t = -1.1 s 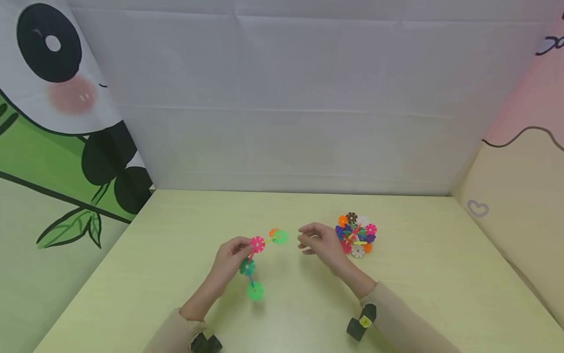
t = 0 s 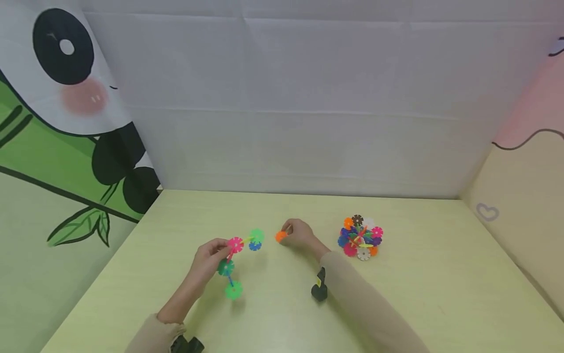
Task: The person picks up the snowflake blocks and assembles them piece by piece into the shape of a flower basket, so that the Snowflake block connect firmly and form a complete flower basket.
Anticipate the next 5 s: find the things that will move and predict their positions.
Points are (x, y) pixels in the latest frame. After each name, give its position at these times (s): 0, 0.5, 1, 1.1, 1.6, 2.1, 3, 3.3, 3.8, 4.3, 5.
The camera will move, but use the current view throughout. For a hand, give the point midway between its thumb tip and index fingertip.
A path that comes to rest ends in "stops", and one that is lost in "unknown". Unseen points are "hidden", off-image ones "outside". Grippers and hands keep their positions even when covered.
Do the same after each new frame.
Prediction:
multicolored snowflake block chain (basket handle): (234, 248) (255, 245) (271, 246) (273, 246) (273, 249) (275, 247) (273, 255) (272, 256) (269, 255) (232, 249) (207, 252)
orange snowflake block: (281, 236) (295, 242) (309, 238) (310, 238) (307, 239) (308, 236) (301, 243) (300, 244) (297, 244) (264, 238) (237, 238)
left hand: (226, 247) (246, 245) (262, 245) (263, 246) (267, 246) (280, 238) (287, 243) (286, 245) (282, 244) (244, 238) (218, 238)
right hand: (275, 237) (291, 241) (305, 240) (306, 241) (303, 241) (303, 240) (297, 246) (295, 246) (290, 245) (273, 240) (249, 244)

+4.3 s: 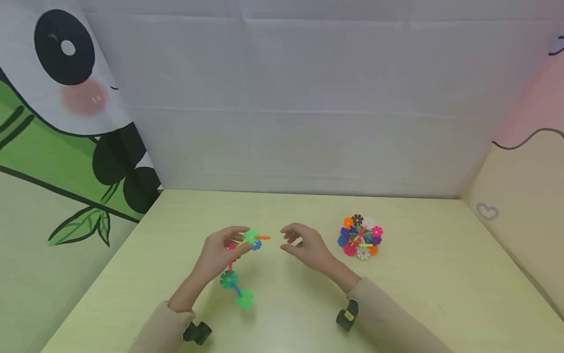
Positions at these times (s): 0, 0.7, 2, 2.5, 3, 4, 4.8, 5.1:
multicolored snowflake block chain (basket handle): (232, 249) (207, 252) (263, 252) (266, 254) (268, 257) (291, 231) (288, 226) (283, 228)
orange snowflake block: (264, 237) (237, 238) (293, 239) (297, 245) (299, 253) (318, 249) (314, 238) (310, 240)
blue snowflake block: (256, 245) (255, 244) (308, 242) (309, 248) (309, 256) (320, 261) (319, 247) (312, 249)
left hand: (244, 237) (218, 238) (273, 242) (278, 243) (280, 248) (276, 242) (270, 242) (266, 244)
right hand: (273, 240) (249, 243) (302, 240) (302, 244) (302, 252) (308, 239) (356, 224) (364, 225)

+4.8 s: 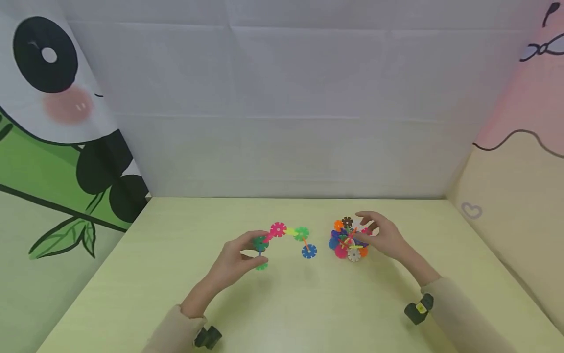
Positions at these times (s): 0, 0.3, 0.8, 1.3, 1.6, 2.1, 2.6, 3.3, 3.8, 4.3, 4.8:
multicolored snowflake block chain (basket handle): (279, 230) (274, 233) (271, 236) (267, 220) (275, 220) (294, 223) (303, 219) (313, 228) (318, 232) stops
orange snowflake block: (305, 242) (300, 245) (298, 248) (295, 229) (302, 230) (316, 243) (327, 238) (337, 248) (340, 253) stops
blue snowflake block: (309, 251) (303, 253) (301, 257) (300, 238) (306, 239) (315, 253) (328, 246) (338, 256) (340, 261) stops
multicolored snowflake block basket body: (350, 239) (351, 239) (347, 244) (314, 263) (308, 266) stops
left hand: (261, 247) (257, 249) (254, 252) (251, 239) (258, 237) (272, 236) (275, 241) (279, 241) (283, 241) stops
right hand: (346, 227) (354, 228) (347, 233) (316, 247) (310, 248) (311, 251) (321, 247) (332, 256) (333, 262) stops

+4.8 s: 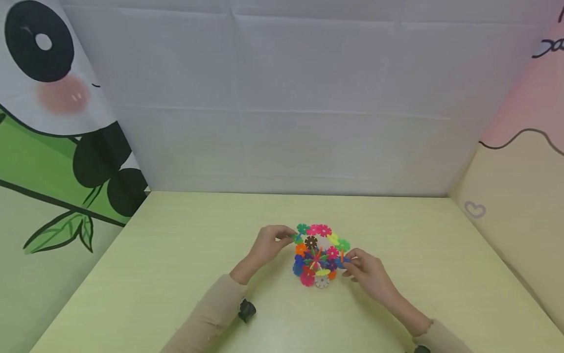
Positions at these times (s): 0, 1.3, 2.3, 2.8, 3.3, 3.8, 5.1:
orange snowflake block: (342, 255) (339, 241) (337, 243) (338, 244) (338, 243) (338, 242) (340, 238)
blue snowflake block: (342, 262) (341, 245) (338, 249) (339, 250) (337, 249) (337, 248) (339, 243)
right hand: (336, 263) (333, 248) stops

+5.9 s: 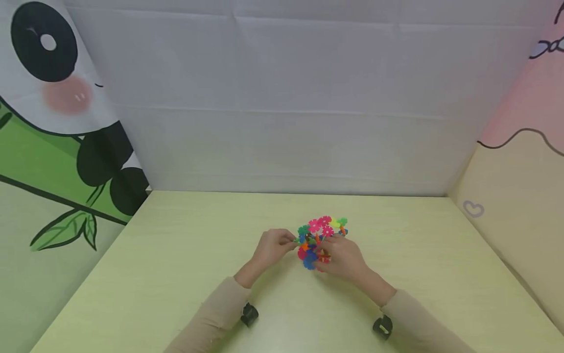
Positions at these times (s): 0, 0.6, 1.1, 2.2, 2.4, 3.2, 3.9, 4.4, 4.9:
multicolored snowflake block chain (basket handle): (323, 223) (317, 204) (310, 199) (311, 203) (318, 213) (309, 213) (299, 208) (293, 193) (295, 193)
orange snowflake block: (342, 227) (335, 214) (328, 209) (332, 211) (336, 224) (329, 227) (319, 227) (311, 211) (312, 212)
blue snowflake block: (344, 232) (336, 223) (331, 216) (336, 218) (334, 232) (328, 234) (318, 235) (313, 221) (312, 222)
multicolored snowflake block basket body: (316, 247) (316, 244) (314, 241) (316, 243) (316, 248) (308, 241) (302, 239) (302, 232) (304, 233)
left hand: (290, 243) (289, 237) (291, 234) (286, 235) (285, 237) (286, 237) (303, 244) (300, 230) (301, 229)
right hand: (310, 259) (304, 246) (302, 240) (306, 236) (326, 227) (323, 233) (313, 233) (306, 219) (305, 220)

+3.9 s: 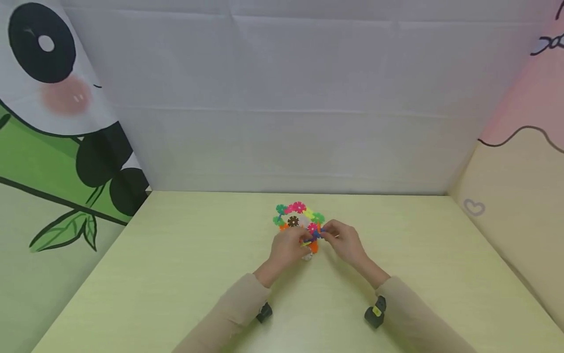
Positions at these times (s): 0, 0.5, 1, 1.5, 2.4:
multicolored snowflake block chain (basket handle): (299, 208) (292, 193) (295, 193) (295, 195) (307, 205)
orange snowflake block: (319, 227) (311, 211) (311, 211) (314, 214) (328, 220)
blue snowflake block: (318, 234) (312, 220) (312, 222) (315, 223) (328, 228)
left hand: (303, 244) (299, 230) (301, 228) (302, 230) (285, 234)
right hand: (312, 233) (306, 218) (305, 220) (309, 221) (324, 224)

